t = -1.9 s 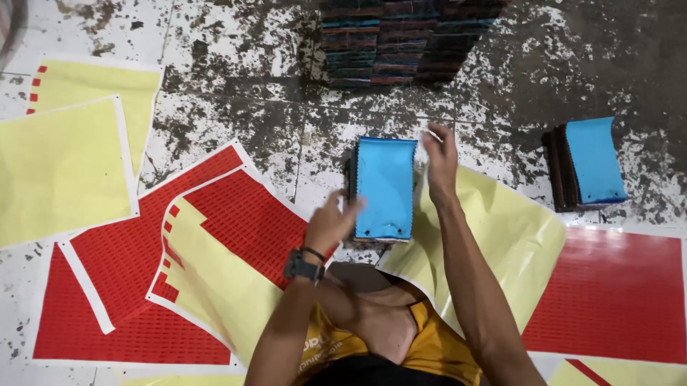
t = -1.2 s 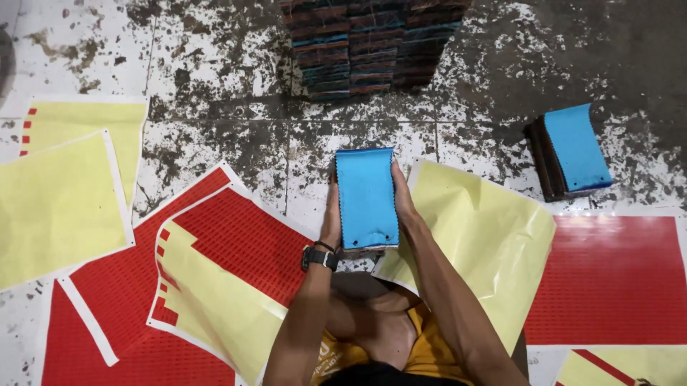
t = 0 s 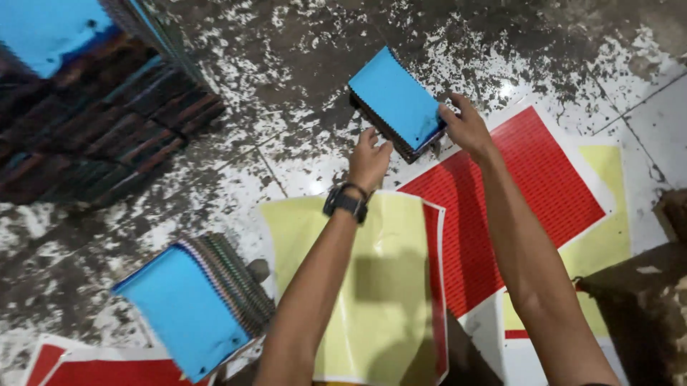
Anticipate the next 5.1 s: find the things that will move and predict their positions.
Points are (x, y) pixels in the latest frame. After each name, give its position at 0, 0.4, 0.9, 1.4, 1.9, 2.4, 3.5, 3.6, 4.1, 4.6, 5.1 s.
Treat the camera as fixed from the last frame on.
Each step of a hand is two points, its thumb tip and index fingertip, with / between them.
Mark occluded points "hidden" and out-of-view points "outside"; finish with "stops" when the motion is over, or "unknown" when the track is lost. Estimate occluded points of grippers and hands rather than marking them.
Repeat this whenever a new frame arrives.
blue-topped stack of fabric swatches: (396, 102) (388, 89) (393, 94) (410, 126) (395, 157) (251, 327) (219, 325) (217, 326) (218, 325) (227, 320) (223, 312)
left hand: (391, 144)/(373, 129) (407, 107)/(375, 122) (397, 100)/(380, 121) (401, 140)/(399, 138) (384, 199)/(346, 167) outside/(218, 333) outside/(169, 353) outside/(171, 354) outside/(190, 347) (161, 360)/(158, 320) (159, 342)/(154, 306)
right hand: (436, 105)/(448, 96) (422, 96)/(423, 108) (433, 96)/(415, 121) (425, 90)/(417, 105) (421, 102)/(406, 97) (207, 285)/(228, 288) (183, 282)/(201, 268) (180, 281)/(199, 268) (172, 294)/(207, 243) (222, 280)/(220, 249) (231, 267)/(225, 246)

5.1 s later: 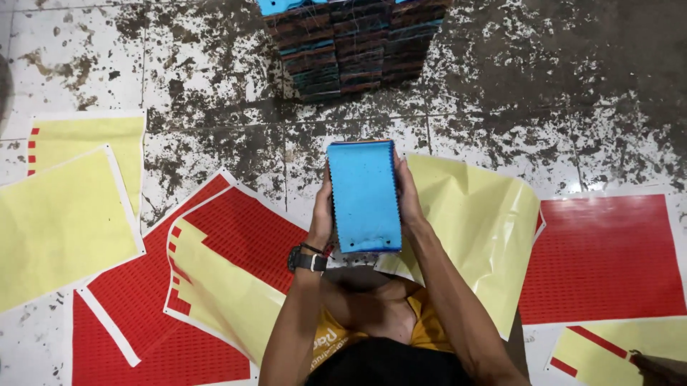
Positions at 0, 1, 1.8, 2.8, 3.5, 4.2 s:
blue-topped stack of fabric swatches: (364, 197) (362, 202) (370, 203) (362, 204) (362, 203) (379, 186)
left hand: (330, 180)/(328, 159) (324, 176)/(319, 152) (338, 153)/(337, 131) (324, 178)/(314, 165) (314, 169)/(320, 153) (472, 275)/(475, 273)
right hand: (405, 164)/(394, 152) (388, 162)/(396, 140) (379, 140)/(378, 124) (370, 147)/(369, 147) (399, 137)/(396, 127) (505, 257)/(504, 259)

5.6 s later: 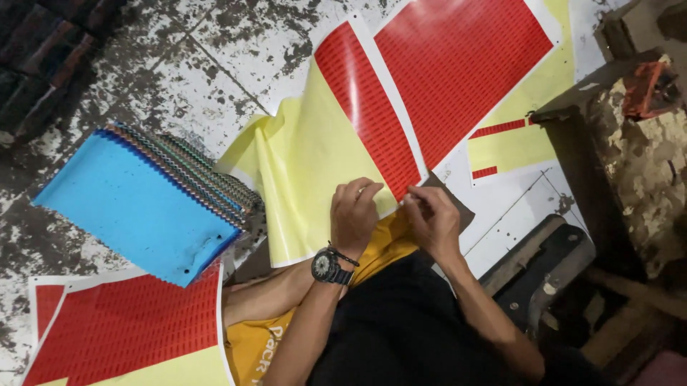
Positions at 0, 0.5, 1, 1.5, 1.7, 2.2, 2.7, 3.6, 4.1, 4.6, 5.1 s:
yellow backing sheet with a strip of red stickers: (327, 150) (325, 151) (324, 150) (323, 153) (324, 153) (324, 151) (325, 151) (322, 154) (313, 146) (311, 141) (311, 140)
small red sticker: hidden hidden hidden hidden hidden hidden hidden (378, 174) (363, 164) (363, 160) (355, 148)
small red sticker: hidden hidden hidden hidden hidden hidden hidden hidden (374, 175) (377, 178) (371, 161)
left hand: (368, 196)/(383, 184) (391, 200)/(395, 191) (394, 206)/(397, 190) (397, 198)/(392, 189) (394, 202)/(385, 174) (386, 205)/(386, 172) (395, 202)/(379, 172) (392, 201)/(364, 163) (386, 204)/(357, 166) (387, 196)/(357, 162) (366, 172)/(351, 148)
right hand: (405, 199)/(409, 190) (395, 200)/(404, 195) (402, 203)/(407, 201) (397, 200)/(403, 196) (399, 198)/(404, 197) (397, 200)/(402, 197) (395, 196)/(406, 188) (389, 192)/(401, 186) (394, 203)/(400, 196) (389, 186)/(402, 177) (396, 188)/(403, 184)

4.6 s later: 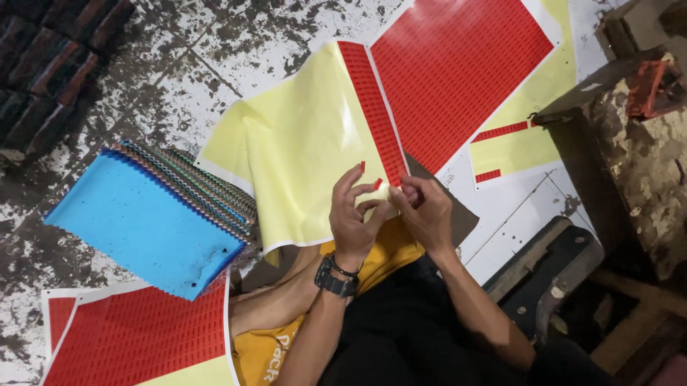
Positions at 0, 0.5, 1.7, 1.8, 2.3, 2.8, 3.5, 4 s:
small red sticker: (363, 166) (355, 154) (355, 156) (354, 157) (353, 160) (329, 149) (69, 316) hidden
small red sticker: (378, 183) (371, 167) (372, 170) (372, 170) (370, 174) (349, 159) hidden hidden
small red sticker: hidden (382, 184) (380, 181) (380, 181) (378, 183) (362, 169) hidden hidden
small red sticker: hidden hidden (343, 152) (343, 153) (343, 156) (315, 147) (59, 310) (74, 304)
small red sticker: hidden hidden (353, 221) (354, 221) (352, 225) (331, 210) (141, 383) (115, 355)
small red sticker: hidden hidden hidden hidden (352, 235) (336, 222) outside (123, 369)
left hand: (388, 201)/(357, 168) (366, 179)/(352, 155) (335, 177)/(339, 153) (335, 177)/(340, 154) (334, 180)/(340, 156) (306, 171)/(312, 146) (47, 358)/(73, 306) (22, 335)/(84, 291)
right hand: (390, 191)/(403, 182) (397, 193)/(404, 189) (348, 240)/(357, 233) (350, 237)/(364, 222) (389, 180)/(398, 174) (344, 235)/(352, 223) (181, 263)/(170, 249) (89, 293)/(81, 295)

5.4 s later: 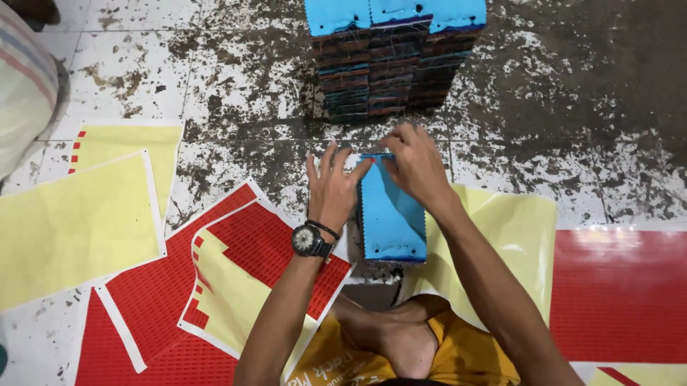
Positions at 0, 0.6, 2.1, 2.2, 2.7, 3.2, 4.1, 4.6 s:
left hand: (348, 172)/(367, 163) (338, 169)/(351, 143) (342, 168)/(363, 161) (343, 166)/(363, 158) (336, 167)/(347, 135) (334, 168)/(355, 152) (336, 165)/(358, 148) (348, 164)/(353, 136)
right hand: (388, 158)/(383, 145) (385, 158)/(393, 167) (382, 159)/(381, 143) (381, 158)/(382, 150) (377, 171)/(374, 164) (378, 162)/(375, 160) (382, 145)/(392, 153) (381, 173)/(376, 171)

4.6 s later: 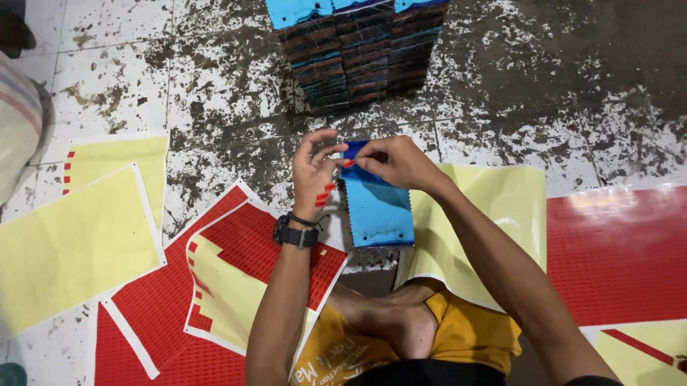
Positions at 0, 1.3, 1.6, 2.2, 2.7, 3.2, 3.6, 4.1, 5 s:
small red sticker: (330, 187) hidden (330, 175) (350, 164) (354, 147) (357, 147) (357, 147) hidden hidden
small red sticker: (323, 196) hidden (325, 184) (337, 174) (333, 178) (330, 183) (328, 186) (345, 174) (358, 152)
left hand: (332, 159)/(333, 130) (334, 156)/(350, 151) (324, 146)/(334, 126) (325, 126)/(330, 118) (325, 155)/(342, 147) (335, 157)/(353, 152) (328, 150)/(336, 133) (332, 126)/(338, 122) (335, 155)/(349, 153)
right hand: (363, 164)/(358, 163) (364, 141)/(372, 144) (373, 158)/(376, 160) (361, 168)/(357, 166) (363, 150)/(360, 150) (374, 150)/(369, 133) (369, 138)/(378, 146) (357, 176)/(354, 173) (367, 156)/(367, 157)

